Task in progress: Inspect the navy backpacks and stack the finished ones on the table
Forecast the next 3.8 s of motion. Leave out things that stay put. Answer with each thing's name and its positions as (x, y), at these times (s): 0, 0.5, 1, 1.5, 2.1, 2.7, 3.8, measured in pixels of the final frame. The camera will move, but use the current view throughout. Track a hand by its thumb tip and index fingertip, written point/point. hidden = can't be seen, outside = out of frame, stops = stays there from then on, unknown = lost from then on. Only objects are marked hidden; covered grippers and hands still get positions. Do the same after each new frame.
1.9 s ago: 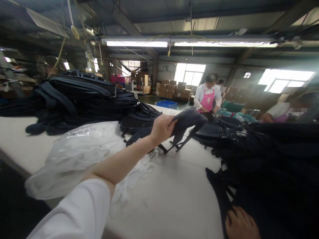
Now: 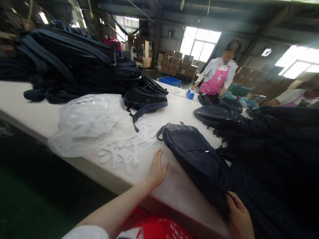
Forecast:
navy backpack: (195, 159) (194, 160) (193, 160) (190, 157) (193, 157) (190, 159) (191, 164)
left hand: (166, 161)/(164, 151) (161, 152)/(162, 151) (161, 154)/(160, 156) (179, 195)/(174, 201) (200, 207)/(193, 214) (197, 210)/(193, 202) (211, 195)/(204, 200)
right hand: (226, 195)/(223, 192) (219, 199)/(219, 197) (215, 201)/(216, 199) (206, 201)/(207, 196) (201, 208)/(198, 197) (220, 208)/(216, 203) (239, 186)/(235, 186)

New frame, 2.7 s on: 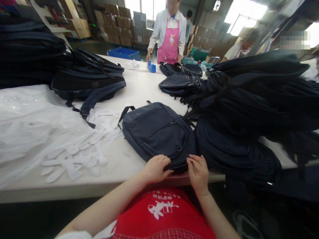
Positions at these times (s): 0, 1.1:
left hand: (173, 172)/(169, 168) (180, 157)/(176, 163)
right hand: (188, 162)/(186, 160) (200, 139)/(198, 140)

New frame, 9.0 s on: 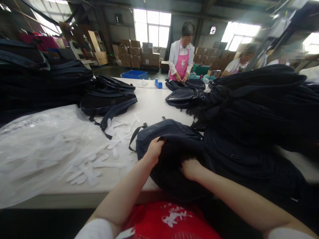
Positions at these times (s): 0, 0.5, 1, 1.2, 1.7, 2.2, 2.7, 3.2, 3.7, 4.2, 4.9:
navy backpack: (172, 153) (172, 154) (168, 152) (165, 152) (165, 151) (165, 151) (166, 151) (167, 150) (166, 152) (162, 155) (168, 149)
left hand: (168, 139)/(168, 140) (171, 145)/(172, 145) (191, 154)/(191, 145) (191, 152)/(191, 144) (192, 155)/(190, 144) (193, 156)/(189, 144) (193, 158)/(189, 145) (196, 196)/(192, 191) (194, 186)/(189, 189) (169, 183)/(164, 192) (152, 167)/(148, 176)
right hand: (179, 166)/(180, 160) (204, 154)/(203, 153) (199, 158)/(195, 153) (197, 155)/(192, 152) (201, 159)/(198, 159) (204, 183)/(207, 189) (194, 189)/(200, 198) (196, 188)/(201, 199) (198, 184)/(193, 185) (194, 174)/(188, 170) (192, 173)/(186, 162)

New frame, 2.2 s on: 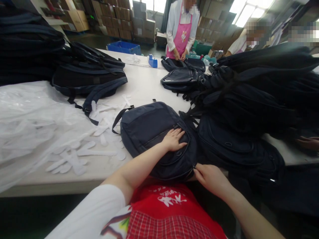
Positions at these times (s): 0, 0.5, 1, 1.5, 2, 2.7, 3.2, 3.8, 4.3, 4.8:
navy backpack: (159, 138) (160, 138) (160, 137) (160, 139) (163, 139) (167, 134) (163, 134) (162, 133) (162, 134) (157, 133)
left hand: (187, 144)/(184, 132) (186, 146)/(184, 132) (188, 182)/(184, 178) (187, 174)/(181, 176) (162, 174)/(155, 182) (144, 155)/(140, 163) (133, 150)/(133, 156) (127, 143)/(128, 146) (129, 146)/(128, 150) (129, 146)/(132, 148)
right hand: (196, 170)/(198, 175) (186, 176)/(191, 183) (188, 175)/(192, 185) (190, 171)/(186, 171) (188, 163)/(182, 159) (185, 161)/(180, 150) (161, 165)/(160, 163) (165, 167)/(163, 165) (188, 168)/(188, 163) (189, 146)/(184, 148)

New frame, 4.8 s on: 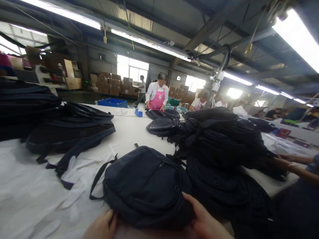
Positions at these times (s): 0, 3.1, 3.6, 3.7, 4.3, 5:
navy backpack: (147, 186) (170, 136) stops
navy backpack: hidden (100, 121) (139, 169) (136, 174) (144, 182) (161, 148)
left hand: (113, 215)/(117, 218) (91, 105)/(90, 104) (108, 169)/(107, 171) (107, 184)/(103, 188) (112, 196)/(111, 200) (125, 185)/(126, 180)

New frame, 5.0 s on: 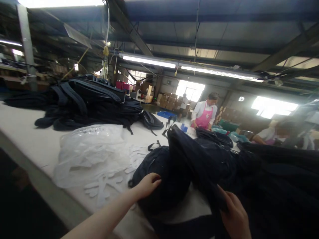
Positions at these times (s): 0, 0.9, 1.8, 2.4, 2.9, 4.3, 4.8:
navy backpack: (198, 167) (187, 183) (193, 199) (190, 199) (194, 204) (187, 201) (189, 201)
navy backpack: (159, 178) (155, 164) stops
left hand: (160, 179)/(161, 177) (161, 191)/(163, 175) (186, 215)/(184, 216) (188, 219)/(188, 220) (192, 218)/(190, 219) (189, 223)/(186, 221) (208, 229)/(203, 214)
right hand: (223, 204)/(220, 190) (236, 217)/(227, 199) (177, 238)/outside outside outside outside (259, 237)/(256, 235)

